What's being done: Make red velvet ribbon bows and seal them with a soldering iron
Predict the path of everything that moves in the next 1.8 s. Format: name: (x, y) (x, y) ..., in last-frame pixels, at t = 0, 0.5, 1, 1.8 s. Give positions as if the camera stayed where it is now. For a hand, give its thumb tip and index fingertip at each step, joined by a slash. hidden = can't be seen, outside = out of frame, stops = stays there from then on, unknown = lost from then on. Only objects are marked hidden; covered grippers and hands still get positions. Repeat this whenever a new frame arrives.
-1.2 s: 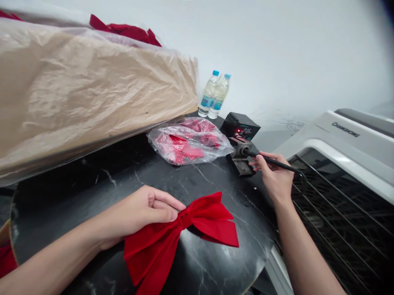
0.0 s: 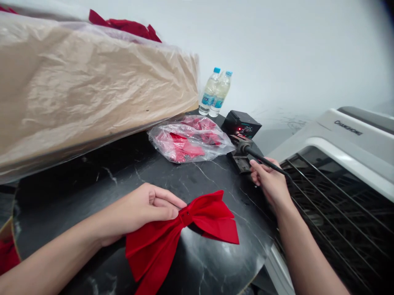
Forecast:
red velvet bow: (185, 217) (172, 235) outside outside
left hand: (185, 214)/(189, 211) (167, 244)/(178, 219) outside/(150, 274) outside/(162, 264)
right hand: (251, 160)/(259, 161) (245, 200)/(245, 208) outside outside

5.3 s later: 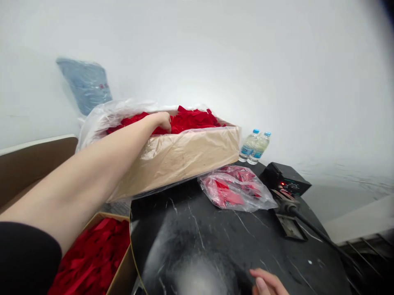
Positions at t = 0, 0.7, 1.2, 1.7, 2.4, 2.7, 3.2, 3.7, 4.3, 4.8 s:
red velvet bow: hidden (154, 71) (182, 156) (211, 244) (215, 254) stops
short red velvet strip: hidden hidden hidden hidden hidden (222, 193) (228, 196) (242, 202) (234, 231) (229, 235)
left hand: (175, 127)/(171, 125) (154, 71)/(147, 70) unknown

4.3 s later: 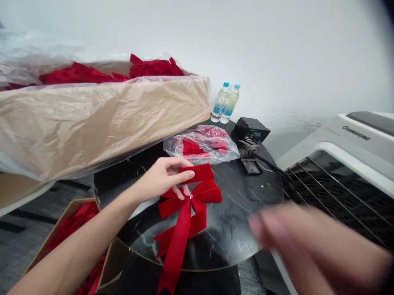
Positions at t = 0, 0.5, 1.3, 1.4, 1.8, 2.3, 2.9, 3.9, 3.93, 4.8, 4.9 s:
short red velvet strip: (197, 173) (193, 178) (196, 179) (196, 180) (196, 181) (196, 182) (197, 186) (200, 203) (201, 204) (206, 219) (206, 219)
left hand: (197, 173)/(195, 173) (189, 175)/(196, 168) (195, 181)/(195, 162) (196, 180)/(196, 166) (196, 179)/(195, 173) (196, 182)/(197, 179) (196, 186)/(198, 185) (196, 202)/(195, 209) (196, 204)/(196, 211) (203, 224)/(198, 232) (205, 231)/(197, 234)

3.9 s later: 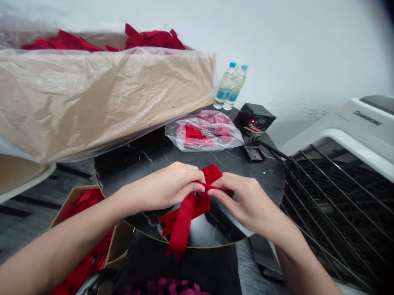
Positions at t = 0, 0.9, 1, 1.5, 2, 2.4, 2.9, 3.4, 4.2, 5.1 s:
red velvet bow: (194, 195) (194, 195) (194, 195) (194, 195) (194, 195) (194, 181) (205, 183) (199, 188) (195, 190) (196, 186)
short red velvet strip: (207, 187) (214, 200) (214, 201) (212, 210) (210, 224) (232, 200) (251, 189) (215, 207) (223, 215) (248, 189)
left hand: (203, 187)/(201, 194) (212, 204)/(205, 213) (213, 211)/(205, 215) (212, 218)/(204, 228) (202, 227)/(196, 240) (196, 181)/(198, 172) (197, 174)/(213, 177) (199, 188)/(191, 161) (192, 179)/(193, 180) (196, 177)/(191, 180)
right hand: (210, 191)/(210, 196) (212, 208)/(213, 213) (212, 209)/(213, 213) (210, 225)/(210, 220) (207, 228)/(212, 237) (232, 204)/(235, 214) (248, 196)/(244, 196) (215, 213)/(215, 223) (223, 215)/(219, 219) (236, 199)/(232, 200)

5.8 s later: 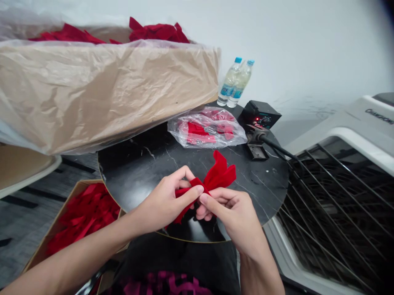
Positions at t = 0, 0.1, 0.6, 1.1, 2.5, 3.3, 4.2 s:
red velvet bow: (200, 187) (200, 185) (201, 181) (203, 182) (203, 179) (206, 180) (179, 178)
short red velvet strip: (201, 187) (201, 185) (201, 181) (202, 180) (198, 180) (205, 180) (182, 177)
left hand: (203, 189)/(195, 190) (201, 186)/(194, 187) (202, 182)/(196, 178) (204, 185)/(199, 177) (199, 175)/(194, 176) (201, 177)/(201, 174) (177, 175)/(176, 173)
right hand: (199, 194)/(197, 203) (199, 193)/(196, 199) (207, 192)/(204, 191) (205, 191)/(202, 192) (203, 189)/(201, 189) (210, 186)/(209, 187) (189, 183)/(190, 186)

